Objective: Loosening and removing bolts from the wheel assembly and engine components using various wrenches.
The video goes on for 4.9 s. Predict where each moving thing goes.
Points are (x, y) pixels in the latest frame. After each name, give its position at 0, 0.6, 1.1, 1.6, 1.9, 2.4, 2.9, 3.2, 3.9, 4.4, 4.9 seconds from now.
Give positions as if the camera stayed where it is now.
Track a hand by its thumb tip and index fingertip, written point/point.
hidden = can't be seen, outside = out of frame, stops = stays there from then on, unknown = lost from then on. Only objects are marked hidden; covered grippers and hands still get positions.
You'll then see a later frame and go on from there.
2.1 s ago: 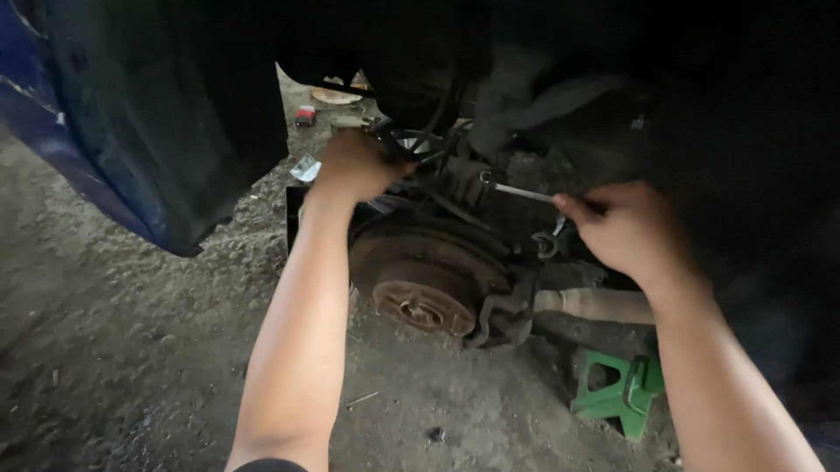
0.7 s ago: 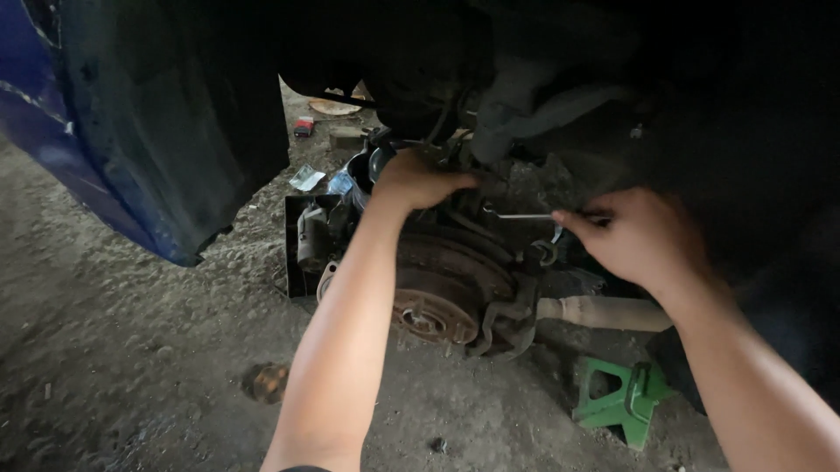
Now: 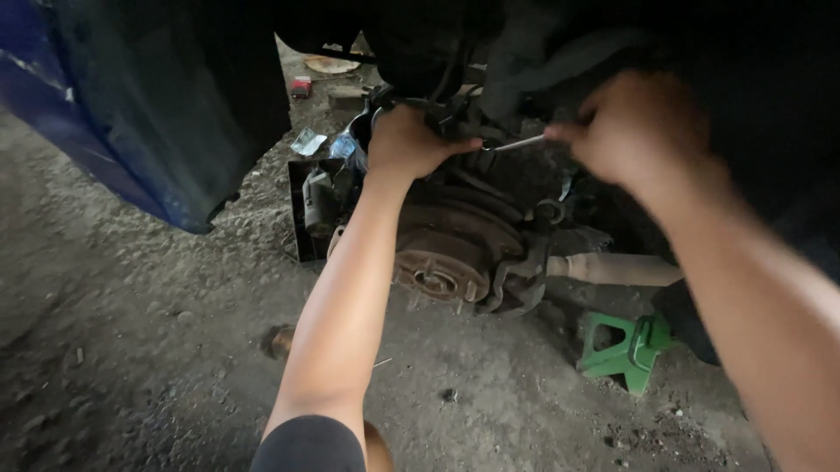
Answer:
small silver offset ring wrench: (535, 139) (533, 152) (633, 205) (727, 191) (687, 203) (606, 200) (530, 183) stops
left hand: (481, 144)/(445, 117) (485, 144)/(440, 128) (526, 155)/(460, 115) (540, 164)/(511, 137) (528, 162)/(502, 146) (523, 160)/(495, 145) (489, 135)/(456, 147) (486, 136)/(452, 147) (491, 139)/(460, 148) (492, 136)/(458, 145) (483, 140)/(457, 152)
right hand: (542, 133)/(580, 127) (556, 159)/(577, 153) (630, 207)/(625, 196) (789, 203)/(717, 192) (685, 242)/(676, 211) (629, 216)/(633, 209) (548, 200)/(543, 199) (551, 204)/(548, 204) (537, 212)/(547, 210) (550, 209)/(550, 204) (543, 210)/(547, 206)

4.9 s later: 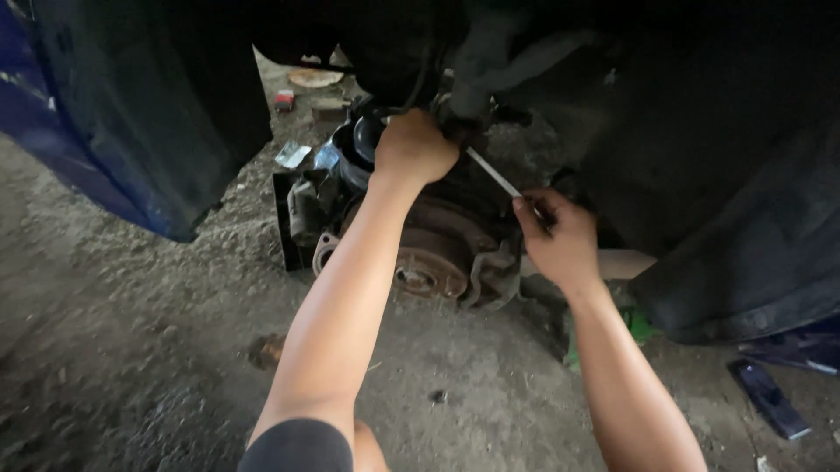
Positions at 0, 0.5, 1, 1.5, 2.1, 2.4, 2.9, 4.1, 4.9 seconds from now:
small silver offset ring wrench: (500, 180) (506, 177) (504, 177) (501, 178) (501, 180) (498, 181) (614, 158) (612, 153) (755, 58)
long steel ring wrench: hidden hidden hidden hidden hidden hidden hidden (524, 256) (495, 233)
left hand: (456, 139)/(433, 151) (464, 138)/(434, 152) (469, 136)/(427, 148) (468, 129)/(430, 139) (474, 132)/(433, 144) (469, 128)/(435, 149) (474, 121)/(449, 132) (613, 97)/(614, 121) (501, 81)/(503, 88)
right hand: (516, 202)/(521, 200) (514, 200)/(521, 210) (514, 201)/(522, 214) (512, 201)/(516, 216) (512, 205)/(516, 221) (510, 206)/(514, 219) (605, 189)/(609, 138) (617, 197)/(593, 218) (743, 94)/(714, 111)

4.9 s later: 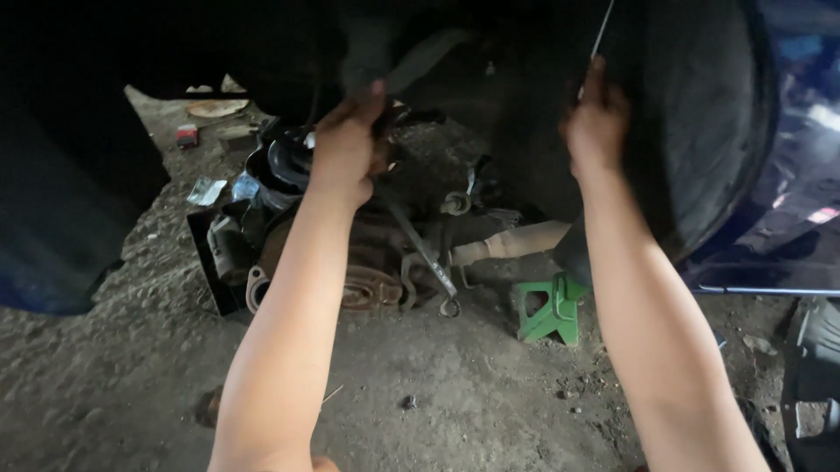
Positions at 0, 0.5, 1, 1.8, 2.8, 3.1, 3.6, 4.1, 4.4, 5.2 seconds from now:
small silver offset ring wrench: (601, 33) (604, 1) outside outside hidden hidden hidden hidden hidden (499, 41)
long steel ring wrench: (411, 233) (415, 239) (404, 237) (410, 240) (396, 222) (413, 248) (418, 246) stops
left hand: (379, 85)/(386, 92) (362, 105)/(379, 131) (373, 102)/(379, 132) (383, 108)/(389, 131) (393, 119)/(376, 159) (394, 126)/(389, 153) (396, 129)/(399, 155) (398, 120)/(400, 148) stops
right hand: (599, 65)/(581, 84) (602, 37)/(584, 58) (601, 35)/(587, 60) (602, 38)/(591, 63) (544, 88)/(543, 101) (585, 86)/(586, 97) (584, 66)/(584, 79) (592, 89)/(595, 98) (584, 68)/(580, 90) outside/(500, 2)

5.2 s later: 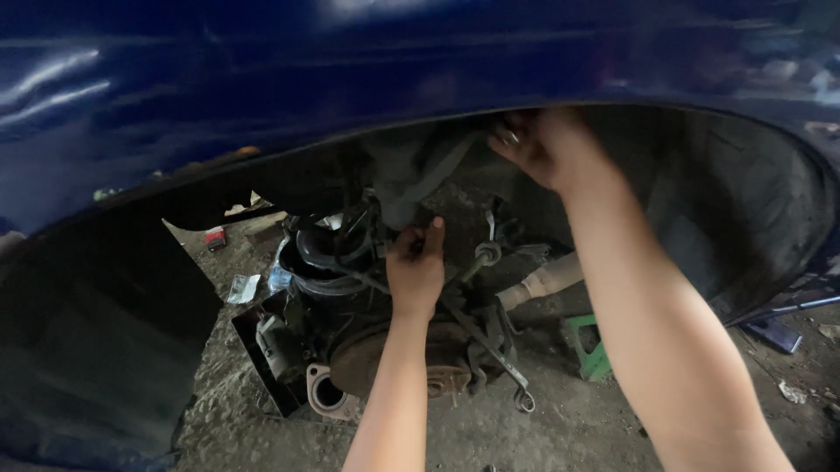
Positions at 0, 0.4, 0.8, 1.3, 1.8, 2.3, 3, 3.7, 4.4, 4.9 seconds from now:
small silver offset ring wrench: (512, 134) (549, 196) (560, 197) (597, 157) (585, 124) (578, 131) (606, 378) (594, 385) (606, 398) (577, 413)
long steel ring wrench: (478, 334) (477, 334) (475, 334) (477, 338) (476, 340) (472, 337) (478, 339) (476, 421) outside outside
left hand: (433, 219)/(440, 245) (433, 221)/(440, 243) (433, 220)/(439, 243) (435, 228)/(439, 245) (438, 229)/(442, 249) (434, 227)/(439, 249) (441, 227)/(441, 249) (407, 322)/(407, 358) (555, 376)/(552, 381) (538, 374)/(558, 401)
right hand: (529, 86)/(505, 100) (535, 170)/(548, 128) (540, 201)/(537, 240) (589, 147)/(594, 153) (573, 113)/(574, 122) (549, 104)/(551, 110) (605, 359)/(597, 377) (618, 399)/(595, 396) (664, 424)/(659, 442) (611, 451)/(605, 435)

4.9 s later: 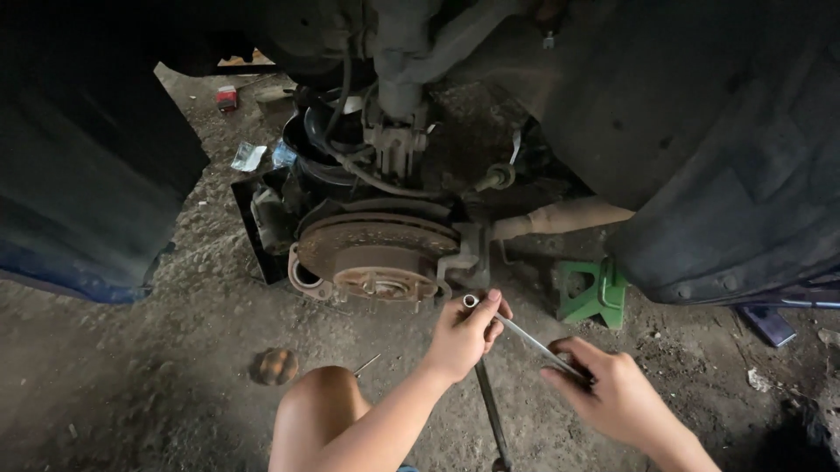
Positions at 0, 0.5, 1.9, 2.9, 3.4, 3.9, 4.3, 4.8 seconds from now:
small silver offset ring wrench: (528, 340) (503, 338) (484, 328) (507, 254) (497, 250) (501, 195) (511, 227) (479, 213)
long steel ring wrench: (487, 393) (493, 395) (471, 353) (429, 324) (373, 311) (366, 317) stops
left hand: (498, 293)/(510, 323) (495, 290)/(503, 319) (471, 279)/(490, 302) (416, 273)/(433, 316) (290, 244)/(350, 266) (282, 243)/(343, 255) stops
right hand: (546, 379)/(547, 365) (495, 394)/(493, 397) (489, 361)/(486, 380) (495, 281)/(498, 292) (446, 236)/(440, 235) (445, 228)/(453, 230) (467, 217)/(470, 202) (408, 210)/(425, 224)

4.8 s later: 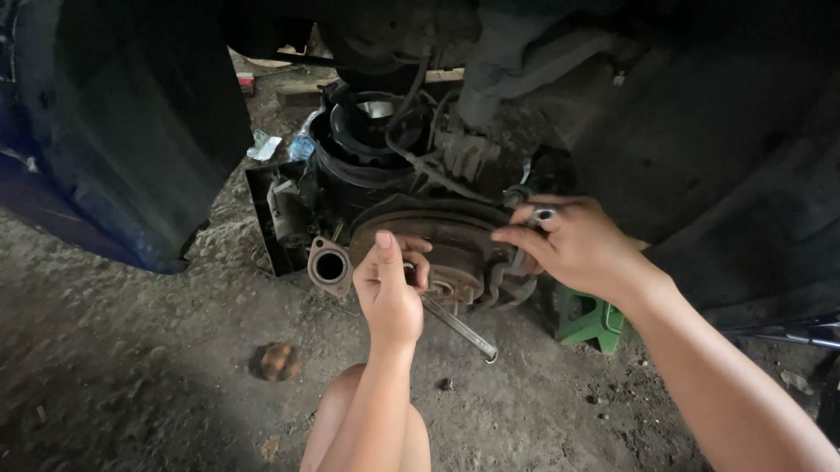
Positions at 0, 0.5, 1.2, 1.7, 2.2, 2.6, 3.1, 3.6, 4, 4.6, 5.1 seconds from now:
small silver offset ring wrench: (535, 229) (489, 233) (433, 238) (438, 255) (423, 255) (407, 253) stops
long steel ring wrench: (449, 320) (452, 318) (392, 319) (413, 332) (526, 336) (544, 344) (632, 269) (593, 292) (579, 305) (596, 293) (576, 302)
left hand: (379, 233)/(431, 250) (388, 231)/(436, 250) (378, 231)/(387, 251) (410, 244)/(413, 260) (499, 269)/(510, 266) (533, 286)/(520, 289) (551, 203)/(537, 203) (547, 205)/(518, 188) (538, 232)/(526, 215) (538, 235)/(524, 211) (552, 245)/(524, 220)
right hand: (503, 216)/(513, 232) (481, 250)/(494, 261) (475, 259)/(478, 254) (489, 291)/(495, 281) (545, 377)/(560, 392) (554, 382)/(566, 394) (639, 308)/(642, 324) (604, 322)/(602, 325) (595, 332)/(591, 329) (605, 320)/(604, 315) (590, 322)/(585, 332)

